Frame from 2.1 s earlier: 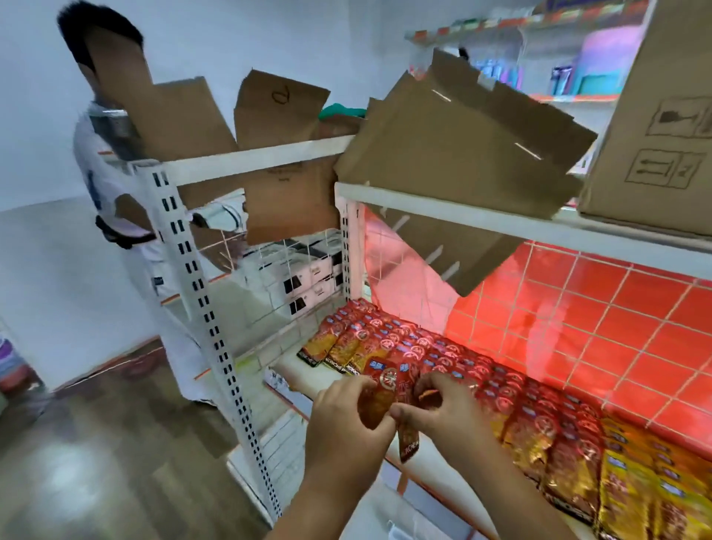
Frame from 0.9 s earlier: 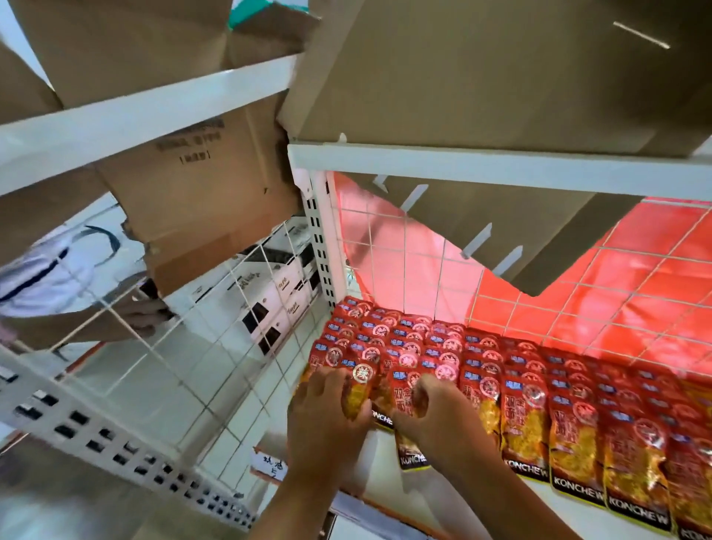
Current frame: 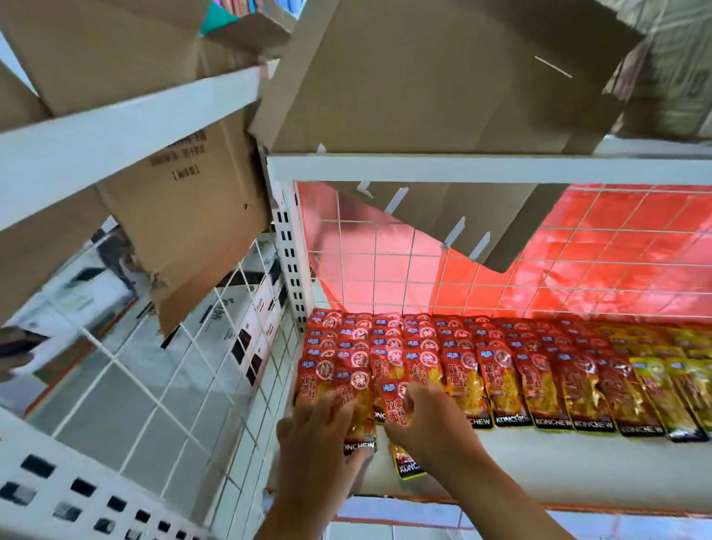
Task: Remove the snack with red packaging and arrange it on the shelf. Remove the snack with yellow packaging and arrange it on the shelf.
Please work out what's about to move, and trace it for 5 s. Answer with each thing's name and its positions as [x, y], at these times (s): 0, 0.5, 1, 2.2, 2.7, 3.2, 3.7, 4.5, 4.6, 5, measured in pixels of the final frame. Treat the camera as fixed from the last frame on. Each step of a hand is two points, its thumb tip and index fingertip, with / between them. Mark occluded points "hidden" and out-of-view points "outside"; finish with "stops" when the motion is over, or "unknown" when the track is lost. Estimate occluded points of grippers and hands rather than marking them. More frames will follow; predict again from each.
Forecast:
red snack packet: [400, 429] [387, 401] [382, 402] [389, 405] [389, 405] [389, 405] [389, 405] hidden hidden hidden
left hand: [374, 472]/[354, 414] [368, 457]/[352, 413] [363, 454]/[352, 417] [359, 451]/[356, 414] [360, 446]/[355, 411] [373, 437]/[371, 400] outside unknown
right hand: [382, 422]/[406, 416] [374, 395]/[394, 375] [374, 395]/[394, 374] [437, 415]/[418, 370] [424, 418]/[413, 381] [444, 438]/[441, 407] outside unknown

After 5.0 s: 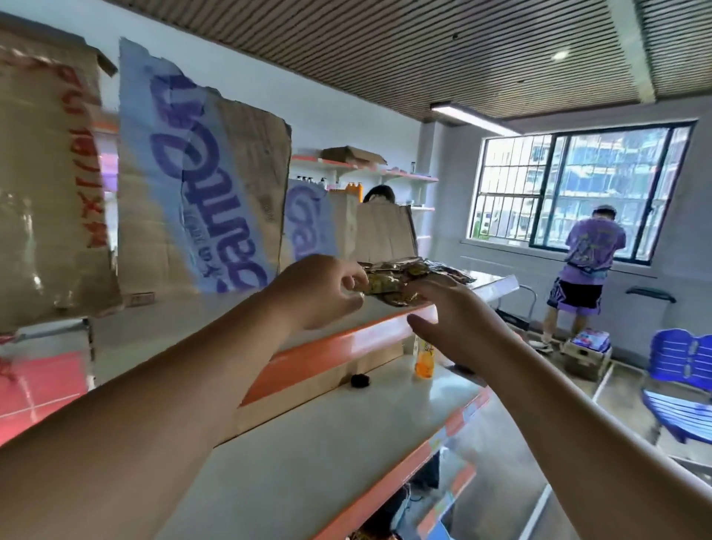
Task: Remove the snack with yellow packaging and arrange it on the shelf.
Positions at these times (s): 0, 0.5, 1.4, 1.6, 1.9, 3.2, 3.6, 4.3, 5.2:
yellow snack packet: hidden hidden [386, 275] [377, 275] [372, 275] [370, 249] [382, 230] [310, 248] hidden
yellow snack packet: hidden hidden hidden hidden [368, 277] [364, 244] [372, 228] [306, 241] outside
left hand: [363, 295]/[368, 276] [384, 267]/[386, 265] [366, 281]/[368, 282] [359, 290]/[348, 280] [355, 293]/[335, 284] [344, 265]/[333, 257] [347, 254]/[346, 239] [269, 284]/[257, 258] outside
right hand: [410, 320]/[403, 291] [408, 283]/[405, 266] [380, 275]/[366, 281] [369, 272]/[364, 275] [361, 290]/[366, 278] [362, 257]/[367, 253] [369, 239]/[373, 237] [303, 261]/[318, 258] outside

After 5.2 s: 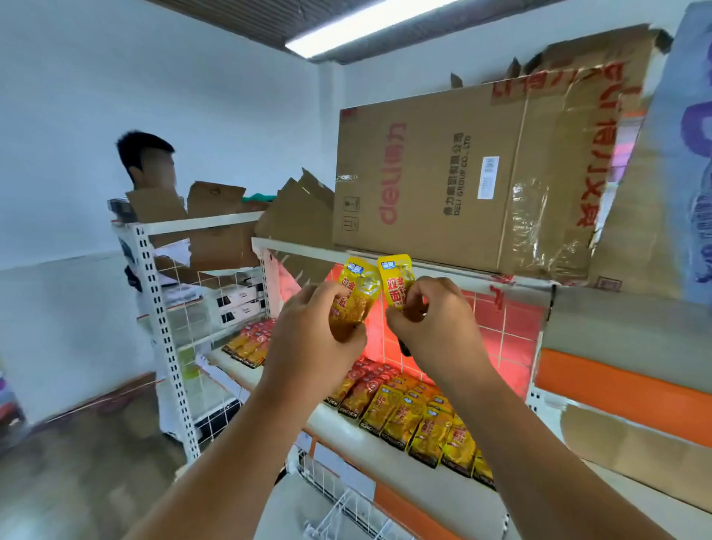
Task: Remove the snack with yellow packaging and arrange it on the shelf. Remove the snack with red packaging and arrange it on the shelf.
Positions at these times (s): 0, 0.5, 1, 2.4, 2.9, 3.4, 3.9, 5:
yellow snack packet: [353, 296] [391, 312] [430, 367] [446, 420] [449, 421] [430, 399] [430, 399] hidden
yellow snack packet: [398, 292] [424, 308] [458, 371] [486, 451] [485, 451] [472, 423] [472, 423] hidden
left hand: [362, 328]/[348, 293] [395, 334]/[382, 309] [441, 400]/[435, 373] [457, 474]/[462, 443] [455, 474]/[461, 457] [450, 423]/[461, 404] [440, 294]/[461, 270] outside
right hand: [394, 311]/[412, 316] [418, 323]/[434, 324] [455, 383]/[468, 383] [475, 453]/[498, 458] [475, 452]/[498, 454] [457, 417]/[471, 410] [443, 288]/[450, 271] outside

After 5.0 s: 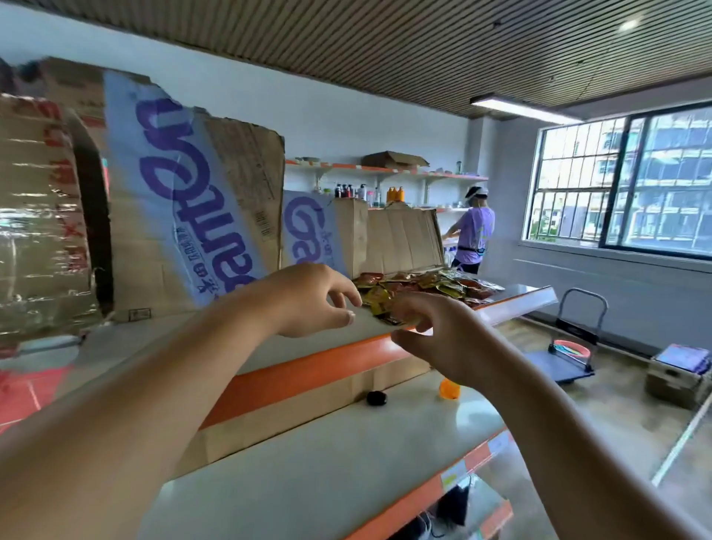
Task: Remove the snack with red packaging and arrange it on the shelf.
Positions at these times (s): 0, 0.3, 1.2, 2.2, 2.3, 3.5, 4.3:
red snack packet: hidden hidden [418, 298] [318, 310] [318, 312] [323, 306] [331, 272]
red snack packet: hidden hidden [407, 288] [385, 289] [391, 291] [373, 300] [366, 259]
left hand: [358, 313]/[365, 302] [389, 296]/[392, 288] [410, 306]/[416, 295] [315, 299]/[308, 305] [319, 298]/[308, 305] [341, 306]/[326, 298] [335, 288]/[330, 272]
right hand: [390, 335]/[387, 311] [432, 318]/[426, 303] [390, 279]/[394, 275] [383, 273]/[385, 276] [381, 273]/[383, 282] [371, 308]/[371, 296] [376, 274]/[367, 259]

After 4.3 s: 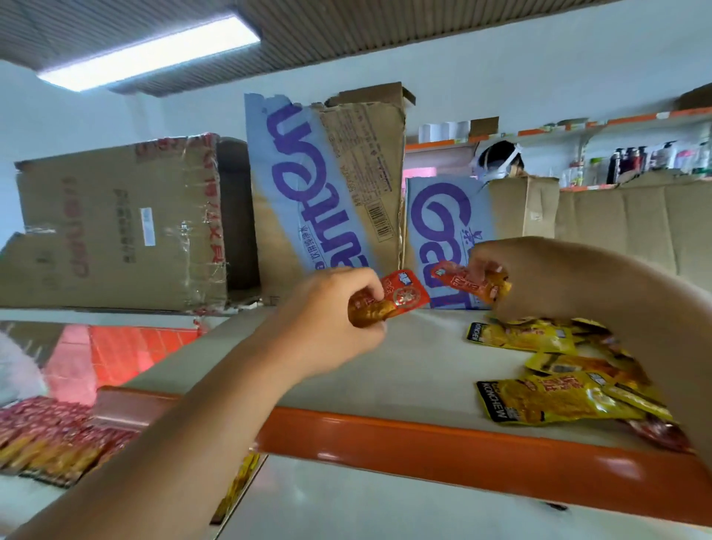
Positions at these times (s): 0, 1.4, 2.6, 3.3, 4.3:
red snack packet: [386, 298] outside outside [9, 442] [2, 450]
red snack packet: [473, 283] outside [13, 436] outside [12, 453]
left hand: [388, 323]/[383, 299] outside outside [10, 452]/[18, 441] [2, 456]/[16, 442]
right hand: [491, 310]/[474, 284] outside outside/[14, 440] outside outside/[27, 439]

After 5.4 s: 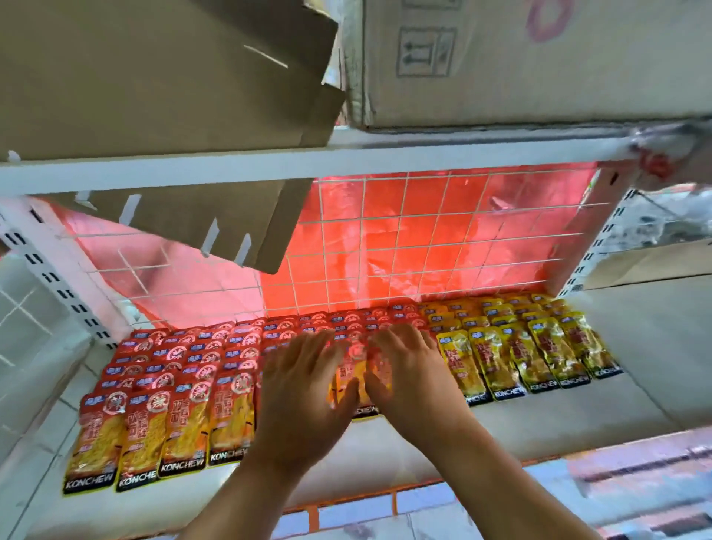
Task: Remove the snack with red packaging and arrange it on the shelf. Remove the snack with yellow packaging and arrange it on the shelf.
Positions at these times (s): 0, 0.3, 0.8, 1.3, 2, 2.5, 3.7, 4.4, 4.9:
left hand: [352, 377]/[343, 346] [557, 355]/[543, 306] outside outside outside outside outside outside outside
right hand: [366, 370]/[369, 340] [586, 335]/[594, 295] outside outside outside outside outside outside outside

